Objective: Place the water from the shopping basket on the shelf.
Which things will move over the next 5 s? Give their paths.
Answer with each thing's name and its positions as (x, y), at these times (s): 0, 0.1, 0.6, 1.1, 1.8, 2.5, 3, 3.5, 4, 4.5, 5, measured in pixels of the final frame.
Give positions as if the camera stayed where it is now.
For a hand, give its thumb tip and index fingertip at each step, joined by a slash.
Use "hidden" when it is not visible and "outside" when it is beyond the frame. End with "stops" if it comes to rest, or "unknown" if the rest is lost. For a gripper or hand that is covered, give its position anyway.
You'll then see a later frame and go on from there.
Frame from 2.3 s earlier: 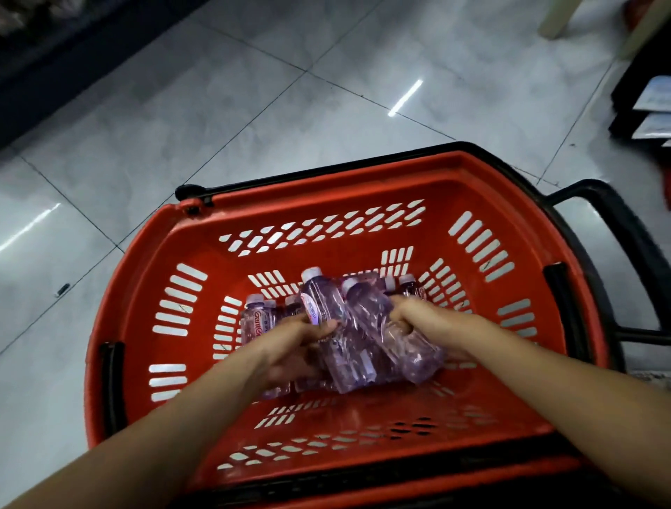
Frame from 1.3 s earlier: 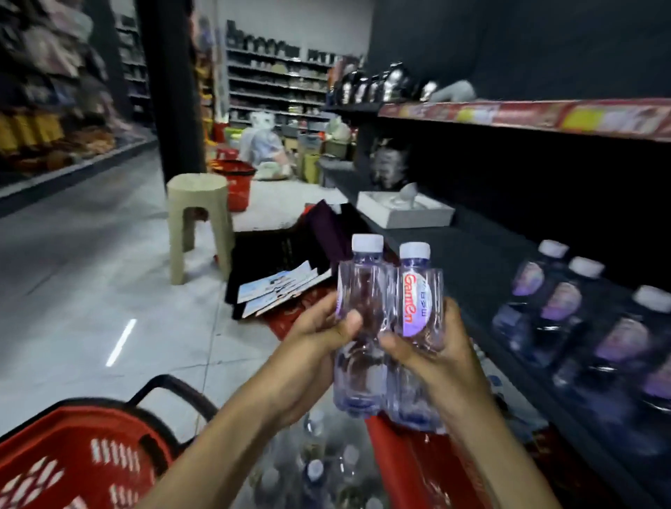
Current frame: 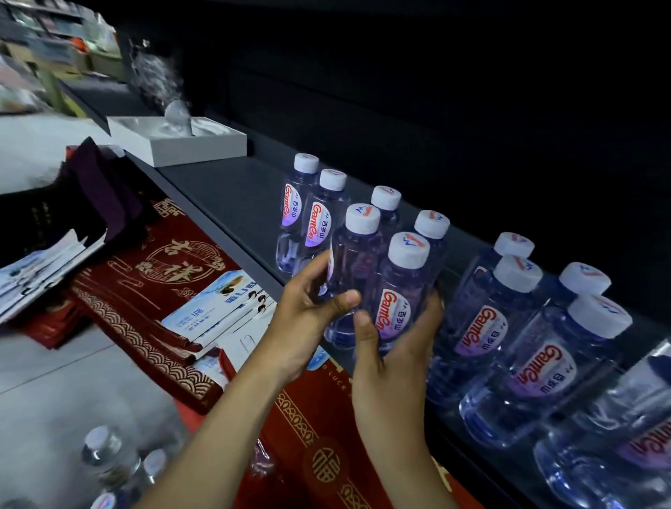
Ganten water bottle: (351, 275) (354, 274) (362, 250) (359, 258) (367, 261) stops
Ganten water bottle: (398, 299) (407, 294) (408, 272) (403, 280) (413, 285) stops
left hand: (360, 296)/(357, 253) (357, 296)/(354, 250) (364, 275)/(349, 228) (347, 308)/(330, 256) (331, 318)/(330, 269) unknown
right hand: (360, 311)/(423, 271) (366, 305)/(429, 268) (372, 279)/(432, 256) (368, 324)/(422, 296) (361, 359)/(401, 310) outside unknown

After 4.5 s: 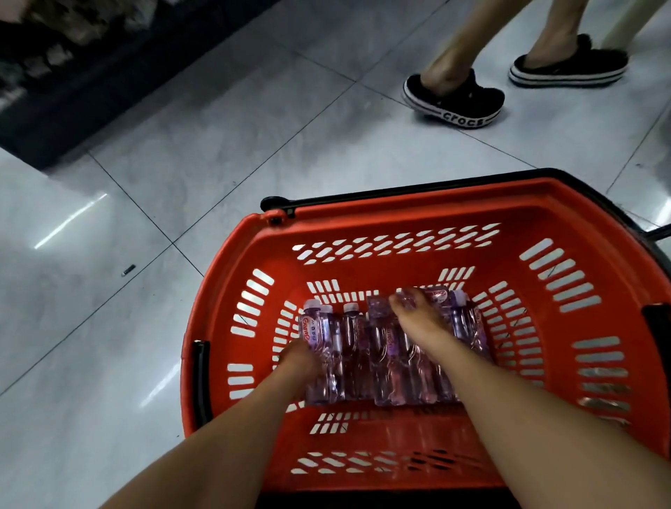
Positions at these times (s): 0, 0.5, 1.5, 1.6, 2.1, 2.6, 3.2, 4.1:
Ganten water bottle: (320, 348) (316, 353) (318, 351) (326, 347) (453, 298) hidden hidden hidden
Ganten water bottle: (409, 303) (406, 312) (391, 353) (387, 348) (504, 304) hidden hidden hidden
left hand: (320, 364)/(313, 357) (317, 365)/(303, 355) (319, 364)/(321, 355) (331, 364)/(332, 347) (443, 337)/(437, 295) unknown
right hand: (391, 295)/(409, 287) (383, 295)/(398, 291) (362, 351)/(368, 351) (369, 355)/(362, 346) (452, 333)/(469, 306) unknown

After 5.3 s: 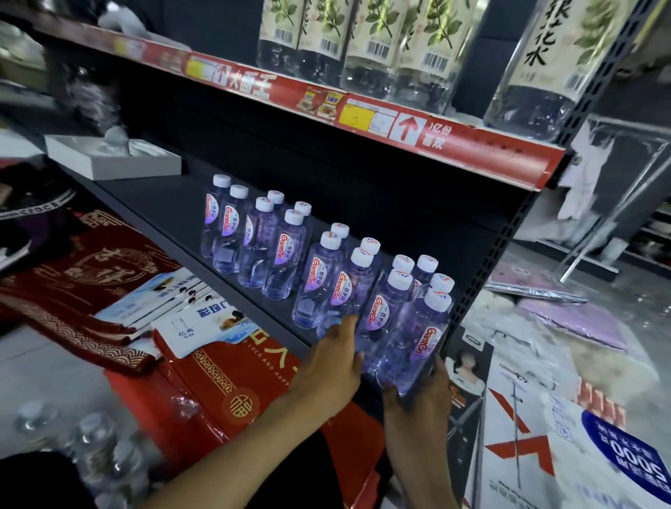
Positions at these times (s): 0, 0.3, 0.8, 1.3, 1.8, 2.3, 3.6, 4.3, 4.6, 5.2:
Ganten water bottle: (382, 318) (385, 289) stops
Ganten water bottle: (416, 344) (420, 314) stops
Ganten water bottle: outside outside outside outside outside outside outside (392, 310) (381, 347) (385, 340)
Ganten water bottle: outside outside outside outside outside outside outside (442, 340) (438, 360) (430, 360)
left hand: (362, 345)/(359, 309) (184, 348)/(191, 296) unknown
right hand: (385, 384)/(422, 342) (245, 355)/(263, 302) outside outside outside outside outside (400, 363)/(452, 332) (396, 380)/(448, 353) (386, 376)/(438, 349)

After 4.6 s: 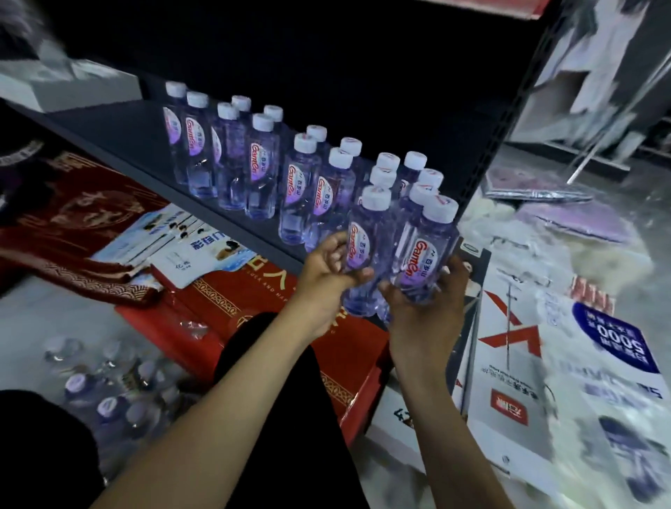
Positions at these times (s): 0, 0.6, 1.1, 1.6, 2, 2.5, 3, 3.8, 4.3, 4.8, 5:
Ganten water bottle: (367, 252) (368, 243) (367, 246) (369, 226) (367, 224) hidden hidden hidden hidden hidden hidden
Ganten water bottle: (425, 257) (417, 259) (414, 264) (413, 244) (413, 241) hidden hidden hidden hidden hidden hidden
left hand: (368, 277)/(362, 238) (377, 264)/(353, 221) (363, 286)/(347, 220) (358, 268)/(345, 210) (367, 267)/(343, 218) outside unknown
right hand: (382, 280)/(435, 248) (373, 278)/(425, 247) (380, 301)/(416, 257) (379, 281)/(421, 237) (375, 279)/(424, 240) (116, 270)/(113, 219) outside outside outside outside outside

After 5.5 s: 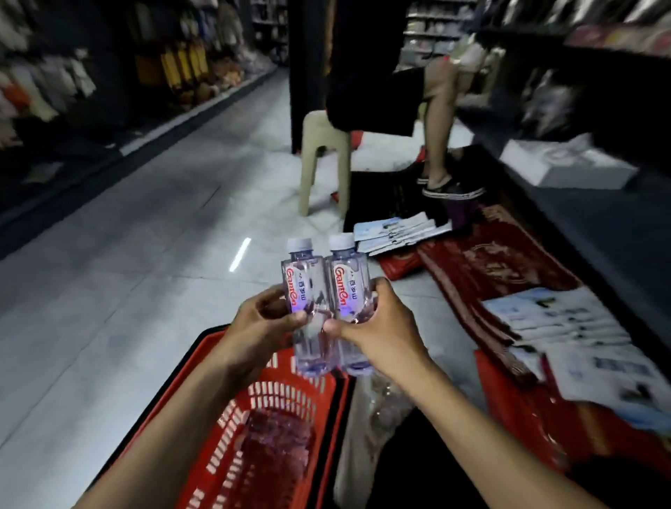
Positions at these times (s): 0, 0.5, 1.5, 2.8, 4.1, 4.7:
Ganten water bottle: (307, 306) outside outside outside hidden hidden
Ganten water bottle: (350, 302) outside outside outside hidden hidden
left hand: (309, 319)/(311, 291) outside outside outside (567, 403)/(592, 362) (241, 408)/(241, 374)
right hand: (320, 328)/(351, 297) outside unknown

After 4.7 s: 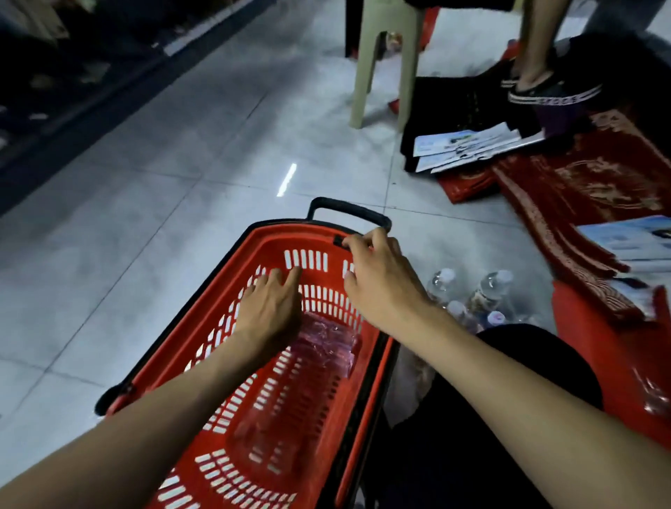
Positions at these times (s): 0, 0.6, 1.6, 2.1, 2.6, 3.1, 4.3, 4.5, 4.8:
Ganten water bottle: (321, 352) (321, 352) (314, 354) (280, 299) (571, 91) outside outside outside outside
Ganten water bottle: (329, 334) (317, 319) (332, 336) (310, 277) outside outside outside outside outside
left hand: (297, 296)/(297, 264) (294, 360)/(297, 369) (325, 348)/(321, 356) (290, 303)/(285, 292) (623, 111)/(570, 77) outside outside outside outside
right hand: (347, 268)/(348, 240) (315, 325)/(319, 329) (331, 348)/(342, 335) (305, 304)/(313, 291) (575, 150)/(618, 108) outside outside outside outside

